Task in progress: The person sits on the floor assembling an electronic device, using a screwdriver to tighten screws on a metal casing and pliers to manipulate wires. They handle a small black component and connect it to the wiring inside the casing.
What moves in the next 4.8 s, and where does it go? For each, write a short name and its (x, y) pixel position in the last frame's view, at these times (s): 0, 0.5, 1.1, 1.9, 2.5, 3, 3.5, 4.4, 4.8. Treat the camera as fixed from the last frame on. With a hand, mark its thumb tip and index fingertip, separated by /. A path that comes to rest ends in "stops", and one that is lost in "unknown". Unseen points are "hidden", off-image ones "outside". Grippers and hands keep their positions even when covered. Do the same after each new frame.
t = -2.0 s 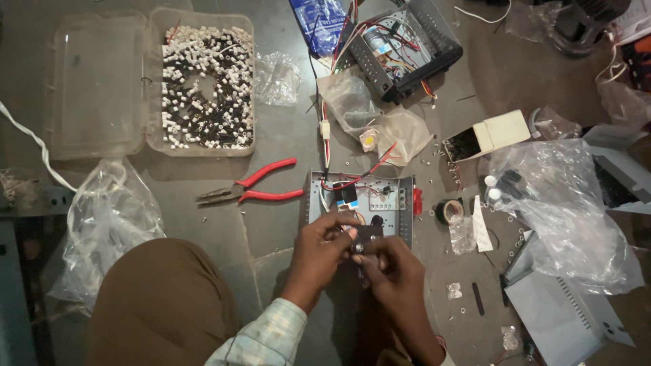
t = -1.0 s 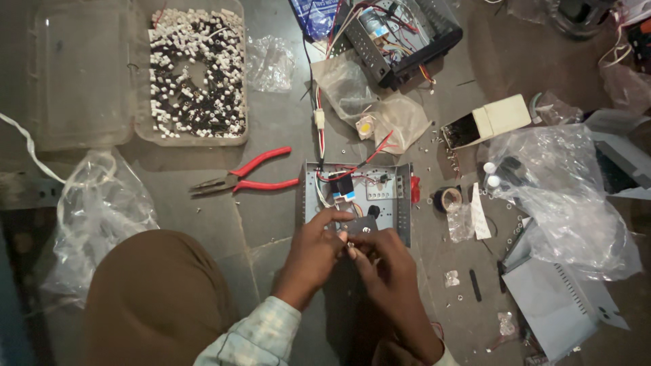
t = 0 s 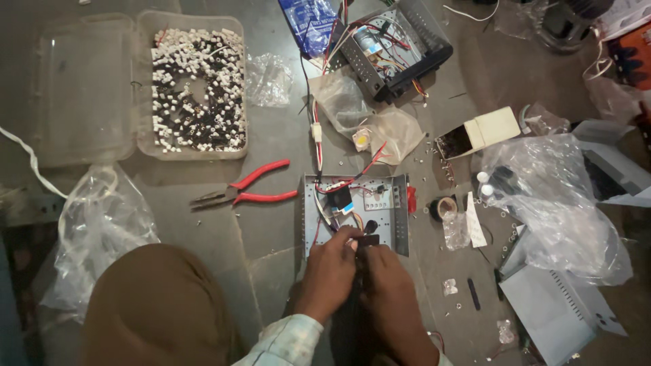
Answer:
small black plate component with screws: (366, 242) (358, 245) (362, 250) (367, 256) (370, 259) (369, 255) (366, 261) stops
left hand: (350, 245)/(359, 234) (346, 246)/(353, 238) (346, 249)/(350, 243) (353, 258)/(349, 254) (358, 260)/(348, 258) (354, 257)/(351, 263) (349, 257)/(353, 257) (359, 268)/(355, 266) (360, 269)/(353, 265)
right hand: (368, 280)/(364, 253) (358, 277)/(357, 256) (360, 284)/(354, 264) (358, 283)/(362, 279) (353, 290)/(363, 276) (362, 278)/(368, 280) (377, 275)/(384, 261) stops

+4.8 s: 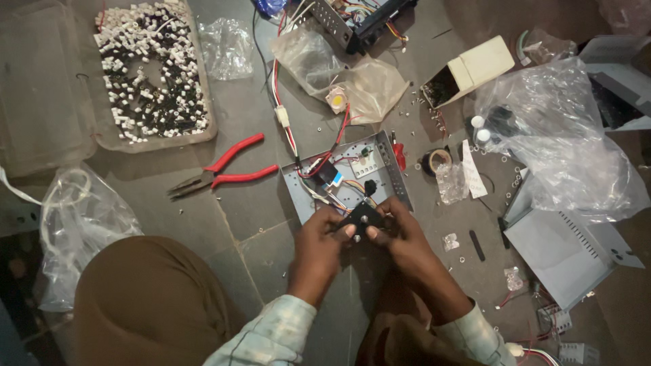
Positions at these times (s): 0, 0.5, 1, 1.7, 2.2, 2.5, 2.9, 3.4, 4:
small black plate component with screws: (361, 222) (356, 218) (360, 219) (366, 214) (372, 215) (369, 212) stops
left hand: (352, 229)/(345, 226) (349, 223)/(345, 222) (352, 225)/(346, 225) (361, 224)/(358, 236) (367, 231)/(363, 233) (364, 229)/(361, 231) (363, 227)/(363, 224) (363, 228)/(355, 230) (362, 225)/(356, 233)
right hand: (370, 233)/(378, 222) (359, 254)/(360, 231) (362, 245)/(366, 231) (382, 250)/(371, 225) (383, 251)/(378, 238) (371, 237)/(379, 234) (372, 231)/(374, 229) (380, 247)/(373, 219) (376, 245)/(374, 225)

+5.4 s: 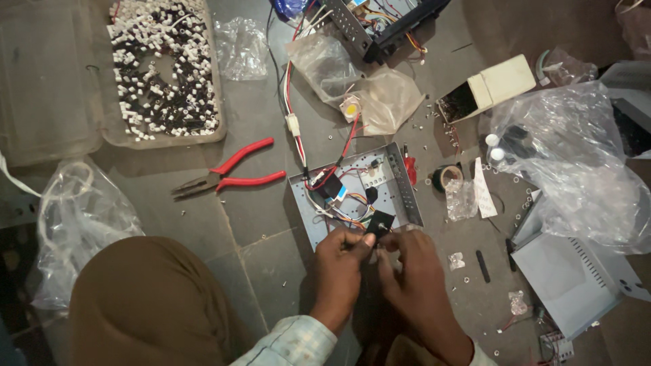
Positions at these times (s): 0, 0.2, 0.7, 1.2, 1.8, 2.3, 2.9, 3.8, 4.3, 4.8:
left hand: (372, 239)/(369, 248) (371, 238)/(370, 248) (372, 237)/(369, 247) (372, 236)/(369, 245) (369, 235)/(364, 246) (371, 242)/(368, 237) (364, 239)/(361, 237) (365, 235)/(369, 240) stops
right hand: (381, 257)/(388, 243) (381, 254)/(392, 241) (382, 258)/(388, 242) (377, 253)/(386, 243) (387, 257)/(395, 253) (383, 259)/(389, 244) (387, 258)/(389, 250) (387, 261)/(389, 255) (391, 258)/(392, 254) (385, 264)/(389, 259)

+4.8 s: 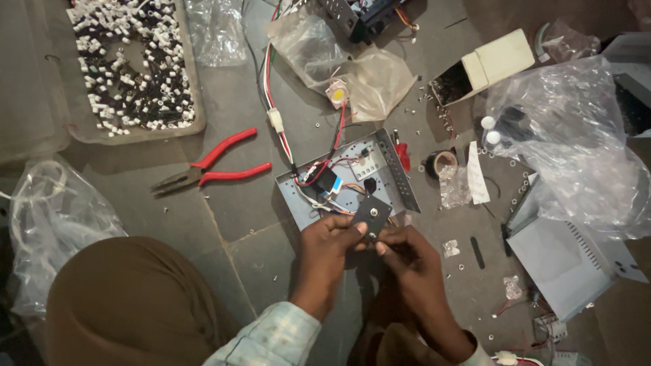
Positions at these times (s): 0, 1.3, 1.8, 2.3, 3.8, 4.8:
small black plate component with screws: (371, 219) (366, 220) (369, 223) (359, 224) stops
left hand: (362, 227)/(362, 226) (359, 226)/(354, 221) (363, 232)/(360, 219) (357, 231)/(348, 219) (355, 228)/(344, 229) (358, 227)/(350, 226)
right hand: (378, 250)/(382, 245) (380, 233)/(388, 232) (379, 236)/(387, 236) (375, 244)/(376, 236) (359, 254)/(372, 244) (366, 252)/(374, 240)

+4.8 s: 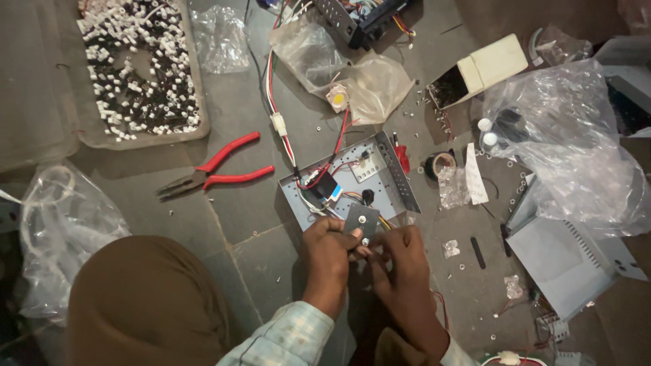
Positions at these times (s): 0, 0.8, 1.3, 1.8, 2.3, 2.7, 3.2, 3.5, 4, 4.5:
small black plate component with screws: (361, 226) (362, 226) (369, 217) (371, 228) (366, 225) (371, 217) (337, 223) (333, 222) (331, 203) (347, 209)
red-handled pliers: (206, 175) (206, 175) (206, 175) (206, 175) (206, 175) (206, 175) (206, 175) (186, 152) (380, 95) (382, 194)
left hand: (358, 229)/(351, 228) (359, 229)/(351, 229) (364, 230)/(361, 231) (364, 242)/(360, 238) (361, 237)/(360, 237) (363, 228)/(360, 224) (344, 228)/(350, 211) (348, 241)/(347, 215) (317, 214)/(312, 188) (343, 184)/(342, 182)
right hand: (367, 253)/(375, 241) (366, 251)/(376, 240) (373, 252)/(377, 229) (381, 264)/(379, 248) (386, 264)/(381, 248) (373, 237)/(379, 240) (326, 189)/(333, 169) (218, 151)/(195, 122) (354, 147)/(349, 116) (360, 222)/(355, 209)

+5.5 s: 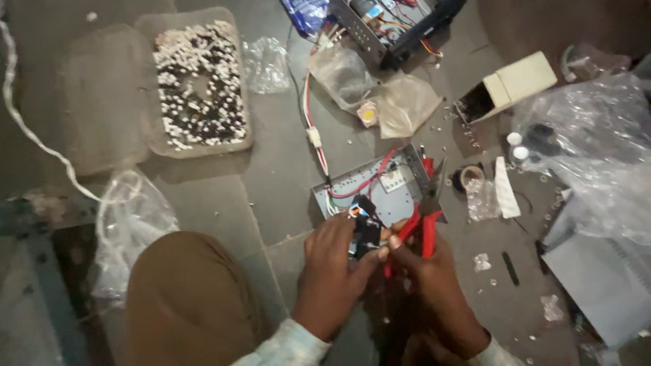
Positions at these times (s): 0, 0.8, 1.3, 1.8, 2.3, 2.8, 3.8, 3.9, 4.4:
small black plate component with screws: (366, 239) (345, 222) (346, 212) (354, 222) (352, 227) (367, 195) (351, 190) (362, 172) (362, 191)
red-handled pliers: (424, 211) (405, 201) (401, 196) (410, 201) (412, 209) (420, 208) (413, 200) (419, 201) (420, 192)
left hand: (378, 253)/(352, 220) (336, 233)/(355, 215) (336, 163)/(348, 196) (342, 166)/(348, 201) (345, 161)/(349, 210) (360, 137)/(361, 182) (345, 124)/(357, 192) (335, 112)/(363, 174) (351, 134)/(361, 186)
right hand: (394, 241)/(394, 232) (430, 204)/(411, 171) (417, 206)/(408, 173) (444, 205)/(422, 172) (442, 218)/(427, 181) (439, 213)/(428, 174) (428, 204)/(414, 162) (433, 213)/(424, 168) (445, 192)/(422, 151)

